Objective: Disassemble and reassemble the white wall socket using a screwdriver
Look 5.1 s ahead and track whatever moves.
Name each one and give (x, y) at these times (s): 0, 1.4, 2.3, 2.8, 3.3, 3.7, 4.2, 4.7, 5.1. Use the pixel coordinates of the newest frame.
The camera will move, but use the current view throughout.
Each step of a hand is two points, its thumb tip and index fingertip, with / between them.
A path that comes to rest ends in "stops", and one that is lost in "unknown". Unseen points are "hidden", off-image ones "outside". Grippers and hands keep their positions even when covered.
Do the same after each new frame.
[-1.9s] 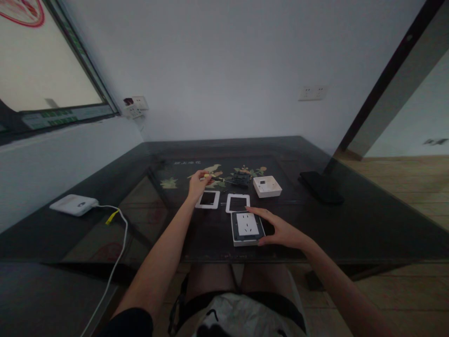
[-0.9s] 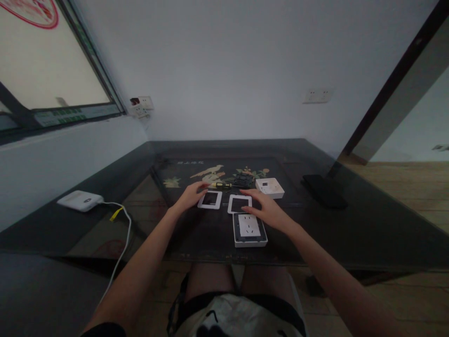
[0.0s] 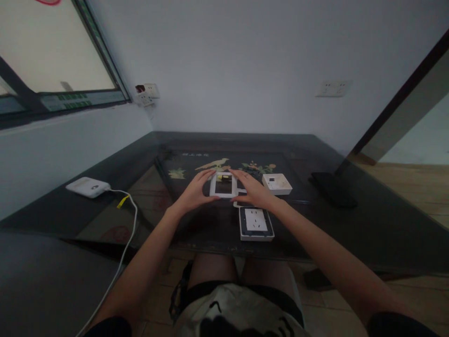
white square faceplate frame: (224, 184) (256, 221) (257, 222) (257, 221) (257, 222) (256, 221) (263, 219) (306, 174) (307, 168)
white wall socket in back box: (255, 223) (256, 223) (256, 224) (257, 223) (256, 224) (256, 223) (263, 220) (306, 176) (307, 170)
left hand: (219, 198)/(217, 172) (251, 233)/(249, 207) (250, 235)/(249, 208) (251, 232)/(247, 207) (249, 233)/(247, 209) (249, 239)/(246, 205) (255, 235)/(246, 200) (301, 191)/(292, 160) (303, 180)/(296, 157)
right hand: (231, 201)/(227, 171) (267, 236)/(261, 208) (267, 238)/(261, 208) (267, 239)/(262, 208) (267, 239)/(261, 209) (260, 246)/(262, 203) (265, 239)/(274, 201) (309, 190)/(315, 165) (312, 176)/(312, 163)

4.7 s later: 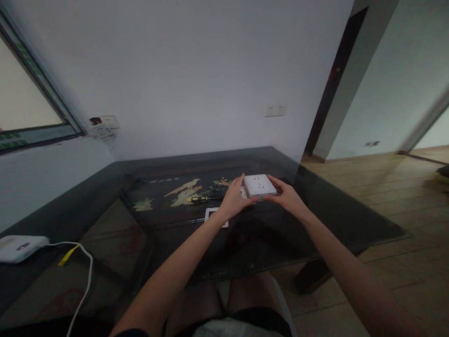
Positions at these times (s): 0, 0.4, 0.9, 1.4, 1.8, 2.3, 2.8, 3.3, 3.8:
white plastic back box: (243, 193) (243, 193) (243, 193) (243, 193) (243, 193) (243, 193) (237, 199) (231, 209) (218, 239)
left hand: (257, 200)/(246, 173) (263, 188)/(254, 169) (253, 196)/(248, 180) (255, 191)/(249, 179) (255, 192)/(250, 180) (242, 184)/(241, 173) (236, 211)/(229, 193) (226, 225)/(220, 196) (215, 256)/(206, 222)
right hand: (263, 198)/(265, 175) (268, 184)/(266, 172) (261, 175)/(256, 181) (265, 170)/(258, 177) (263, 171)/(258, 179) (263, 176)/(261, 172) (242, 199)/(240, 190) (242, 218)/(241, 198) (237, 242)/(232, 229)

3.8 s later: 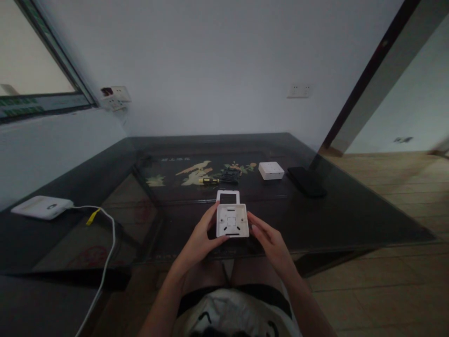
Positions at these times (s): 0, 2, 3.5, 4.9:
dark switch module: (229, 174) (234, 176) (234, 195) (236, 219)
white switch rocker cover: hidden hidden (240, 194) (240, 218)
white switch rocker cover: hidden hidden (229, 192) (230, 216)
left hand: (227, 236)/(220, 203) (230, 170)/(226, 169) (232, 210)/(230, 177) (229, 233)/(234, 203)
right hand: (252, 226)/(246, 213) (239, 171)/(240, 166) (243, 185)/(241, 187) (243, 207)/(240, 207)

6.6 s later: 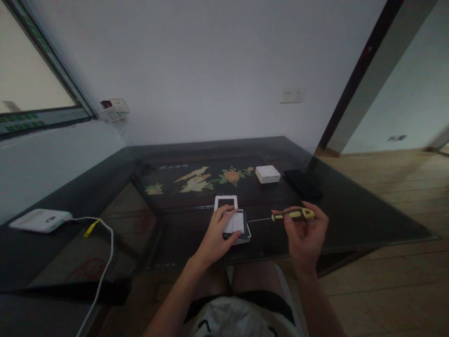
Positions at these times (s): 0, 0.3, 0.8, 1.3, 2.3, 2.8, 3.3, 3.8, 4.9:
yellow and black screwdriver: (284, 215) (269, 216) (276, 221) (272, 227) (282, 222) (283, 214) (262, 210) (264, 219) (271, 220)
white switch rocker cover: (239, 222) (239, 224) (238, 223) (238, 223) (245, 194) stops
white switch rocker cover: (229, 225) (230, 226) (230, 226) (229, 227) (226, 224) (228, 223) (227, 224) (227, 224) (226, 199)
left hand: (239, 232)/(239, 213) (241, 234)/(240, 212) (241, 234)/(240, 213) (241, 234)/(240, 213) (248, 201)/(246, 188) (230, 222)/(234, 209) (231, 235)/(233, 214) (231, 235)/(232, 214) (231, 206)/(233, 192)
right hand: (286, 219)/(304, 209) (273, 218)/(284, 204) (286, 218)/(290, 214) (279, 229)/(278, 227) (289, 224)/(287, 219) (293, 210)/(295, 206) (266, 204)/(268, 201) (273, 212)/(276, 211) (283, 217)/(285, 216)

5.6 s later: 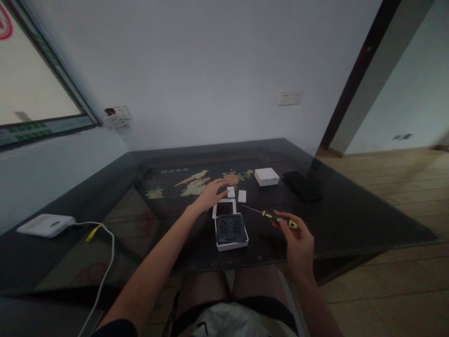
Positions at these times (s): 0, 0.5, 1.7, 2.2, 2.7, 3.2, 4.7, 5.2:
yellow and black screwdriver: (272, 217) (261, 220) stops
left hand: (228, 191)/(230, 185) (222, 236)/(220, 216) (224, 242)/(223, 212) (223, 241)/(221, 213) (222, 240)/(222, 215) (221, 245)/(218, 214) (220, 241)/(218, 216) (219, 241)/(220, 218)
right hand: (280, 220)/(280, 215) (267, 223)/(263, 221) (239, 241)/(237, 219) (238, 238)/(235, 218) (240, 243)/(236, 218) stops

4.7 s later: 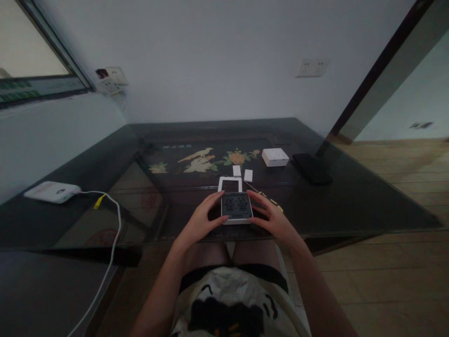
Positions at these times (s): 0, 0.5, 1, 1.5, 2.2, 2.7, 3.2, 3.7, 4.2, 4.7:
left hand: (227, 216)/(226, 193) (226, 216)/(227, 194) (227, 218)/(226, 193) (227, 217)/(226, 193) (227, 217)/(227, 193) (215, 167)/(219, 164) (215, 175)/(220, 173) (219, 170)/(219, 173) (222, 168)/(220, 172) (234, 194)/(239, 191)
right hand: (249, 219)/(247, 193) (249, 218)/(247, 193) (249, 219)/(247, 193) (250, 218)/(247, 193) (249, 217)/(248, 192) (226, 169)/(224, 169) (226, 170)/(224, 170) (221, 171)/(222, 170) (220, 165)/(224, 167) (249, 191)/(247, 193)

